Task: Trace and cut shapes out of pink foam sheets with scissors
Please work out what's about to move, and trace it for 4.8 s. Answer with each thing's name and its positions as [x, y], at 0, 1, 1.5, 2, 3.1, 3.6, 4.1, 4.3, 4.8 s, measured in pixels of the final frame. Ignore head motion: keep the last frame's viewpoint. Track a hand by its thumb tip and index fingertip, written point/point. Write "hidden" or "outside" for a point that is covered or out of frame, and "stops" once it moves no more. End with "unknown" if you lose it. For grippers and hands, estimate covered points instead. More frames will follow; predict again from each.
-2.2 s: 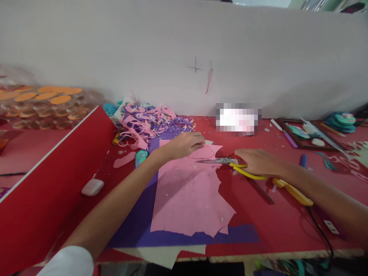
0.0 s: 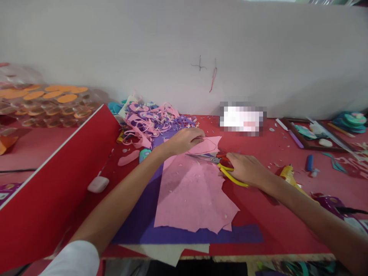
small pink foam piece with traced outline: [206, 146] [203, 141] [203, 140] [201, 135] [198, 129] [199, 129] [195, 125] stops
left hand: [202, 139]/[200, 143] [198, 135]/[196, 139] [199, 135]/[195, 139] [197, 133]/[193, 135] [192, 128]/[188, 130] [193, 128]/[189, 131] [190, 123]/[185, 127] stops

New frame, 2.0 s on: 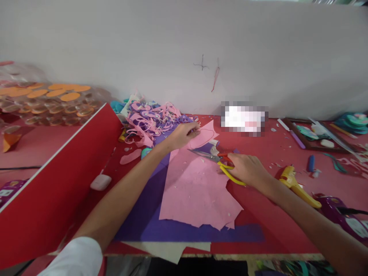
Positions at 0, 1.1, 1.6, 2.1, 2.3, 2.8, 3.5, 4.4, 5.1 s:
small pink foam piece with traced outline: [203, 135] [200, 129] [201, 128] [198, 124] [197, 123] [198, 124] [198, 123] [196, 121] [199, 138]
left hand: [199, 132]/[195, 135] [194, 127]/[190, 130] [195, 128]/[191, 130] [192, 123]/[187, 127] [191, 122]/[186, 127] [192, 122]/[187, 127] [194, 120]/[190, 127] [191, 117]/[191, 124] [190, 129]/[187, 134]

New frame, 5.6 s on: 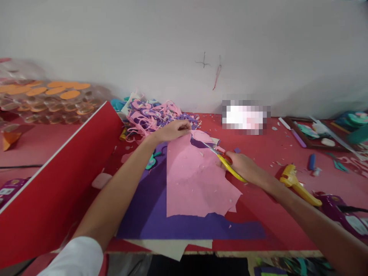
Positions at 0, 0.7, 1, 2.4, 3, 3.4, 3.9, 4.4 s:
scissors with yellow and red handles: [219, 156] [220, 155] [219, 155] [218, 158] [234, 153] [233, 158] [226, 147] [222, 154]
small pink foam piece with traced outline: [202, 137] [205, 139] [206, 139] [224, 142] [224, 142] [232, 135] [203, 121] [196, 106]
left hand: [189, 132]/[189, 133] [191, 133]/[194, 127] [193, 134]/[197, 121] [186, 138]/[190, 127] [217, 140]/[213, 135] [222, 138]/[223, 134] [207, 131]/[202, 126] [204, 119]/[195, 126]
right hand: [217, 163]/[224, 163] [220, 165]/[226, 169] [218, 164]/[225, 169] [214, 167]/[231, 172] [226, 159]/[234, 168] [225, 165]/[233, 172] [228, 153]/[217, 163] [223, 159]/[217, 171]

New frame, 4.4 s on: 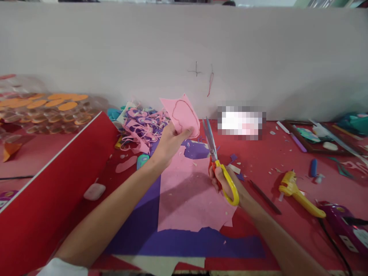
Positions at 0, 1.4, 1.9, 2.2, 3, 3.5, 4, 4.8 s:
small pink foam piece with traced outline: [184, 117] [185, 118] [185, 119] [190, 124] [187, 127] [191, 132] stops
left hand: [195, 128]/[186, 135] [196, 127]/[188, 137] [195, 130]/[181, 140] [200, 135]/[184, 144] [195, 130]/[180, 138] [197, 134]/[183, 141] [198, 135]/[185, 142] [193, 129]/[179, 137]
right hand: [217, 168]/[212, 179] [207, 172]/[214, 183] [207, 171]/[212, 181] [208, 170]/[211, 179] [205, 173]/[215, 182] stops

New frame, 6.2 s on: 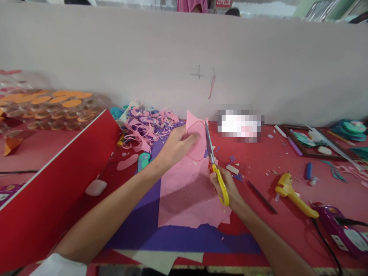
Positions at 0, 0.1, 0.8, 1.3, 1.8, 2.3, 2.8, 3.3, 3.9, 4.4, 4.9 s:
small pink foam piece with traced outline: [196, 136] [196, 136] [193, 134] [190, 132] [193, 137] [191, 137] [192, 135] [190, 133] [190, 134] [189, 134] [186, 132]
left hand: [198, 135]/[184, 140] [198, 135]/[184, 140] [194, 131]/[183, 137] [191, 128]/[179, 135] [197, 134]/[185, 140] [195, 135]/[186, 140] [194, 132]/[187, 135] [189, 129]/[192, 124] [191, 130]/[193, 125] [191, 130]/[192, 125] [184, 133]/[188, 118]

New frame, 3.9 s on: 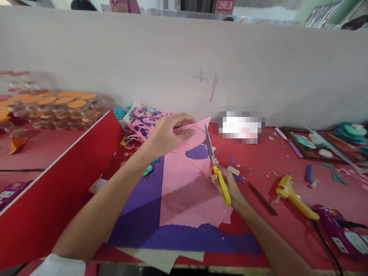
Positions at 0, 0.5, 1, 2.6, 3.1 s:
small pink foam piece with traced outline: [192, 135] [192, 135] [189, 133] [189, 118] [193, 122]
left hand: [194, 131]/[196, 126] [194, 131]/[194, 126] [186, 133]/[191, 119] [203, 131]/[198, 134] [207, 135]/[204, 139]

